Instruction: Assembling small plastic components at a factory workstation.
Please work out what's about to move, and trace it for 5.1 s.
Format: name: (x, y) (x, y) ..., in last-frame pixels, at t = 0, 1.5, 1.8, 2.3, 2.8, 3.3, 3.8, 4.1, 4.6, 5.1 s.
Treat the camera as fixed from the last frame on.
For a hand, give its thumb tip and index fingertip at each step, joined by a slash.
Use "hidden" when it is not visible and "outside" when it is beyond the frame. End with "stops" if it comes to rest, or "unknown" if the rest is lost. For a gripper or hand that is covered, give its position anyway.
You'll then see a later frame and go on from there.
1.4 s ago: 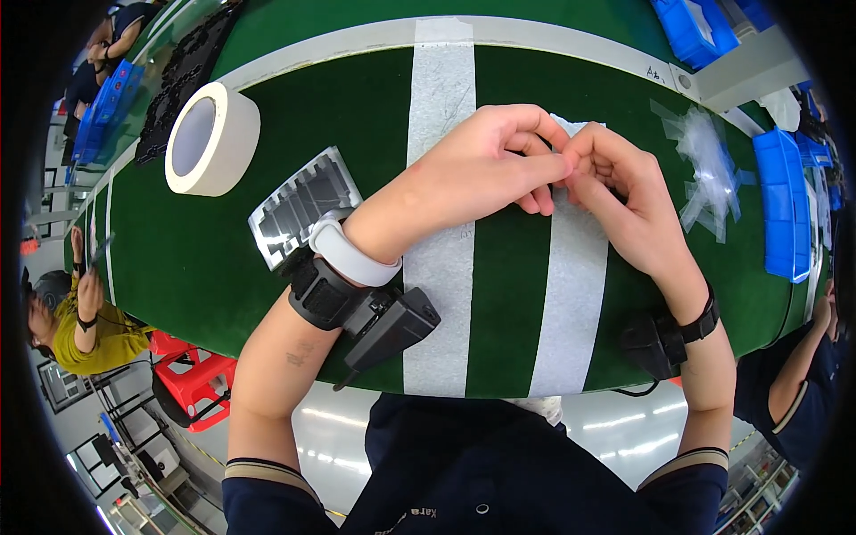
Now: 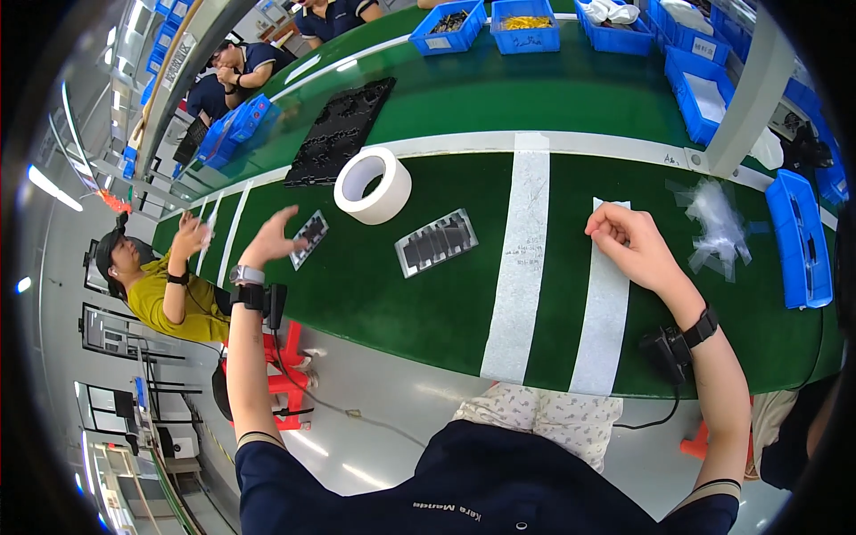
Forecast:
clear plastic tray of black parts: (436, 242) (436, 242) (436, 242) (436, 242) (436, 243) (470, 224) (584, 210) stops
clear plastic tray of black parts: (309, 238) (301, 227) (343, 242) (423, 251) (429, 242) (463, 222) (579, 210) stops
left hand: (308, 241)/(301, 206) (287, 251)/(281, 234) (305, 240)/(311, 226) (416, 231)/(452, 213) (419, 270)/(412, 215) (456, 237)/(449, 217) (561, 222)/(562, 183) (545, 217)/(562, 174) (565, 237)/(583, 174) (571, 247)/(576, 173)

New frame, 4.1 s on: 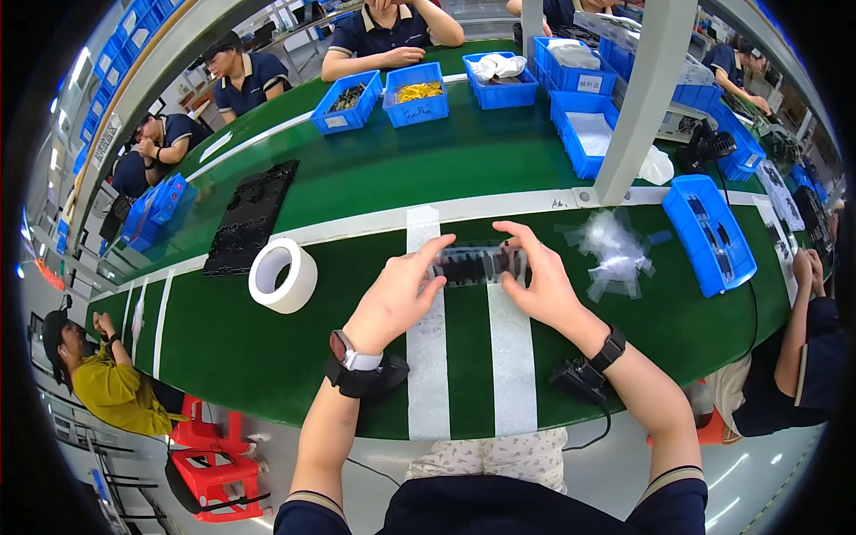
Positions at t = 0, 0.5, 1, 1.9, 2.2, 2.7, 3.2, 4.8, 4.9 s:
clear plastic tray of black parts: (475, 265) (481, 269) (478, 265) (477, 268) (477, 267) (493, 245) (757, 244) hidden hidden
clear plastic tray of black parts: (475, 265) (480, 269) (477, 265) (476, 268) (476, 267) (494, 245) (759, 244) hidden hidden
left hand: (441, 283)/(452, 240) (462, 297)/(470, 237) (470, 305)/(464, 236) (452, 276)/(454, 261) (456, 276)/(459, 265) (467, 274)/(459, 233) (482, 300)/(490, 287) (505, 322)/(505, 294) (510, 316)/(510, 294)
right hand: (505, 271)/(497, 236) (505, 277)/(484, 252) (510, 274)/(485, 242) (509, 271)/(487, 255) (508, 270)/(485, 249) (532, 245)/(535, 235) (766, 255)/(762, 251) (477, 326)/(451, 322) (475, 329)/(446, 328)

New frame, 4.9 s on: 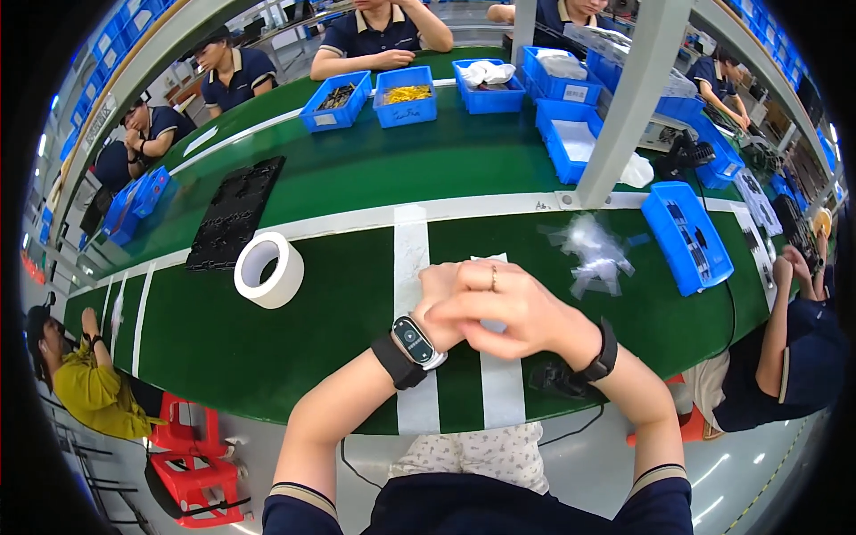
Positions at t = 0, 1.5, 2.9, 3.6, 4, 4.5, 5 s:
left hand: (496, 311)/(495, 290) (473, 316)/(472, 302) (479, 310)/(469, 306) (469, 318)/(464, 283) (467, 320)/(464, 286) (480, 328)/(493, 310) (480, 320)/(492, 308)
right hand: (465, 321)/(439, 319) (495, 318)/(496, 308) (493, 325)/(491, 324) (474, 346)/(469, 336) (491, 328)/(484, 322) (483, 325)/(472, 292) (484, 318)/(470, 287)

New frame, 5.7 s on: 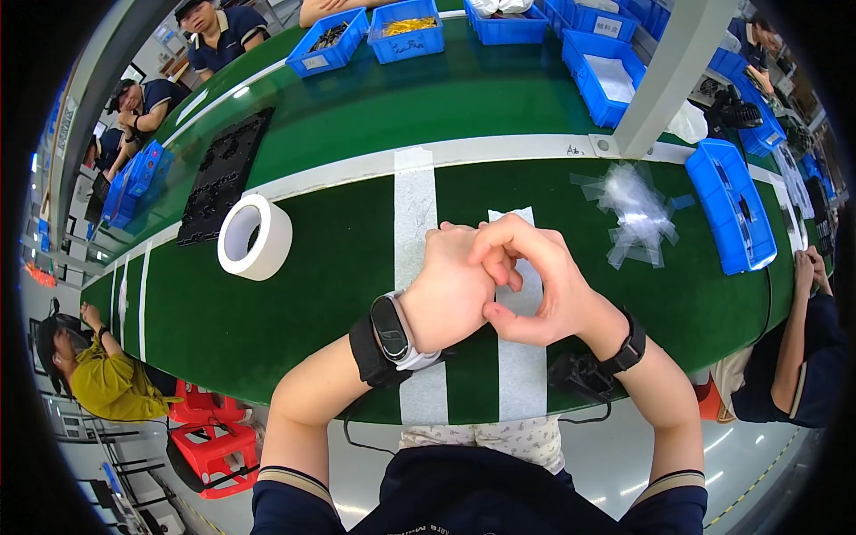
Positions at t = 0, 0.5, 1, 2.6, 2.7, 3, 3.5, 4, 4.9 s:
left hand: (492, 299)/(502, 281) (492, 303)/(501, 283) (496, 290)/(508, 276) (493, 291)/(502, 281) (492, 292)/(501, 281) (496, 290)/(505, 278) (500, 296)/(501, 281) (480, 306)/(470, 272) (562, 257)/(550, 254)
right hand: (500, 302)/(481, 264) (497, 305)/(478, 260) (496, 302)/(478, 254) (493, 291)/(478, 249) (494, 292)/(479, 248) (493, 293)/(479, 249) (495, 282)/(480, 247) (517, 237)/(509, 209) (564, 202)/(560, 168)

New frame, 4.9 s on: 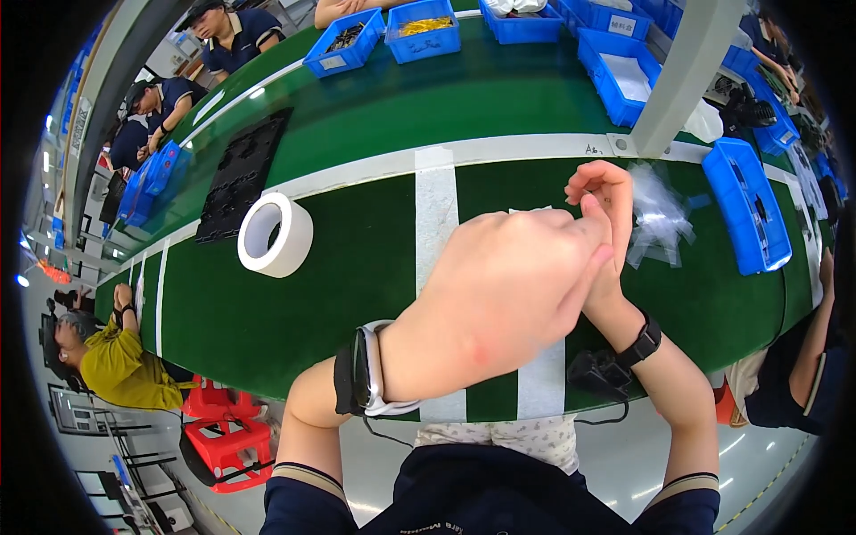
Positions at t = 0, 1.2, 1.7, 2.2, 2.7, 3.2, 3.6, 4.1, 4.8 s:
left hand: (582, 255)/(571, 252) (513, 272)/(506, 254) (506, 269)/(496, 254) (498, 266)/(489, 256) (487, 245)/(484, 244) (487, 235)/(486, 238) (489, 238)/(485, 237) (492, 248)/(486, 244) (486, 249)/(478, 246)
right hand: (584, 201)/(580, 168) (541, 322)/(512, 322) (534, 327)/(501, 320) (523, 308)/(513, 286) (527, 271)/(513, 252) (525, 271)/(514, 251) (525, 272)/(512, 250) (530, 273)/(512, 258) (532, 270)/(513, 260)

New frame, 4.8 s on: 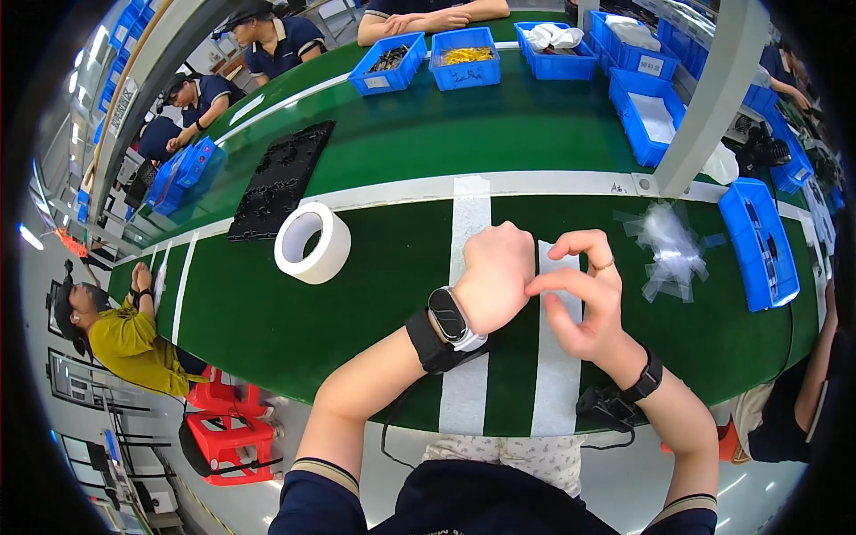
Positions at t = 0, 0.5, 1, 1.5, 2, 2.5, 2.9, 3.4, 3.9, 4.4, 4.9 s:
left hand: (513, 275)/(506, 272) (513, 275)/(506, 270) (509, 276)/(503, 270) (507, 275)/(502, 269) (506, 277)/(503, 268) (529, 284)/(520, 247) (530, 287)/(517, 279) (526, 291)/(513, 246) (524, 295)/(513, 232) stops
right hand: (557, 297)/(541, 286) (555, 303)/(541, 293) (548, 305)/(538, 292) (542, 305)/(536, 293) (538, 302)/(542, 295) (517, 371)/(494, 348) (518, 382)/(495, 362) (521, 378)/(501, 355) (522, 378)/(492, 359) (523, 370)/(508, 357) (522, 377)/(497, 366)

